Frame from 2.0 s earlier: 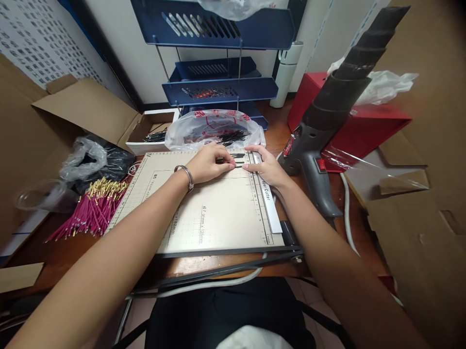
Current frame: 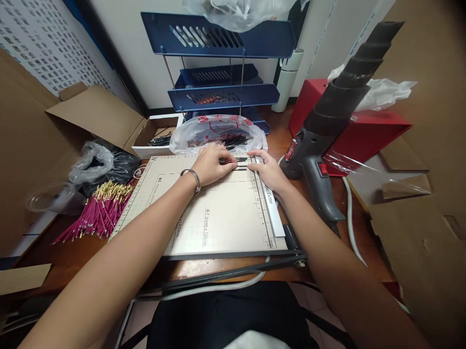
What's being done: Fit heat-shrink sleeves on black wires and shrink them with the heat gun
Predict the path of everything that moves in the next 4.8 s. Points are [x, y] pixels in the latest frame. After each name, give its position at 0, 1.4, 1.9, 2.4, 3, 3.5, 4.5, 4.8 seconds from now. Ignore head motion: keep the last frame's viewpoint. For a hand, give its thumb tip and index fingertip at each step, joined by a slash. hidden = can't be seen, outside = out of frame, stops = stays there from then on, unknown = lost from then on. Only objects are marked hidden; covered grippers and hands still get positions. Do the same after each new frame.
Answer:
left hand: [236, 162]/[234, 165] [235, 160]/[233, 163] [235, 160]/[233, 163] [235, 160]/[232, 164] [235, 147]/[232, 151] [236, 154]/[233, 158] stops
right hand: [247, 164]/[247, 153] [246, 162]/[250, 148] [245, 162]/[250, 148] [245, 162]/[250, 149] [246, 152]/[247, 146] [247, 155]/[247, 146] [245, 157]/[245, 147] [245, 158]/[245, 147]

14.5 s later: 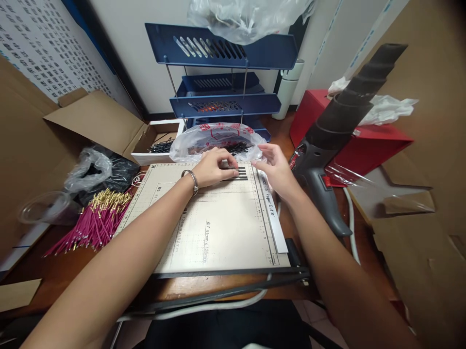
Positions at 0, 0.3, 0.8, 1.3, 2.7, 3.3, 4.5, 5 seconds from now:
dark grey heat gun: [325, 142] [325, 142] [318, 151] [328, 139] hidden [374, 32] [356, 43] [365, 39]
left hand: [238, 172]/[235, 169] [237, 168]/[233, 168] [235, 165]/[230, 168] [233, 160]/[226, 167] [218, 147]/[213, 159] [214, 145]/[207, 160] [213, 150]/[200, 162] [211, 148]/[200, 161]
right hand: [251, 160]/[257, 146] [313, 171]/[315, 151] [314, 195]/[315, 176] [335, 143]/[310, 144] unknown

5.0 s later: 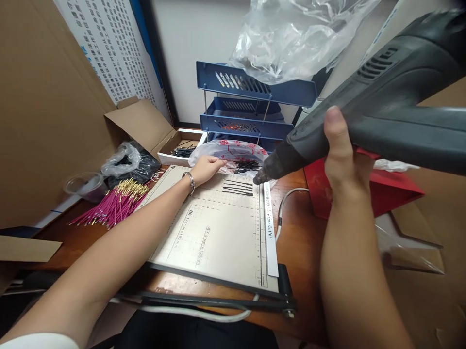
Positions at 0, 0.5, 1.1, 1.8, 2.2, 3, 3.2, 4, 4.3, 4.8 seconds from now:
dark grey heat gun: [368, 102] [356, 103] [352, 105] [361, 104] [352, 104] [363, 102] [358, 100] [362, 100] [366, 100] [357, 101]
left hand: [226, 160]/[213, 170] [223, 157]/[205, 163] [222, 158]/[205, 164] [219, 160]/[203, 167] [221, 161]/[207, 172] [218, 156]/[205, 168] [218, 156]/[211, 168] [237, 205]/[234, 182] [232, 194]/[231, 172] [219, 171]/[200, 179]
right hand: [327, 113]/[346, 94] [317, 119]/[329, 95] [320, 118]/[328, 101] [323, 116]/[342, 102] [320, 117]/[334, 100] [326, 113]/[347, 92] [319, 114]/[338, 97] [322, 114]/[340, 102] [326, 113]/[346, 97] [320, 115]/[337, 98]

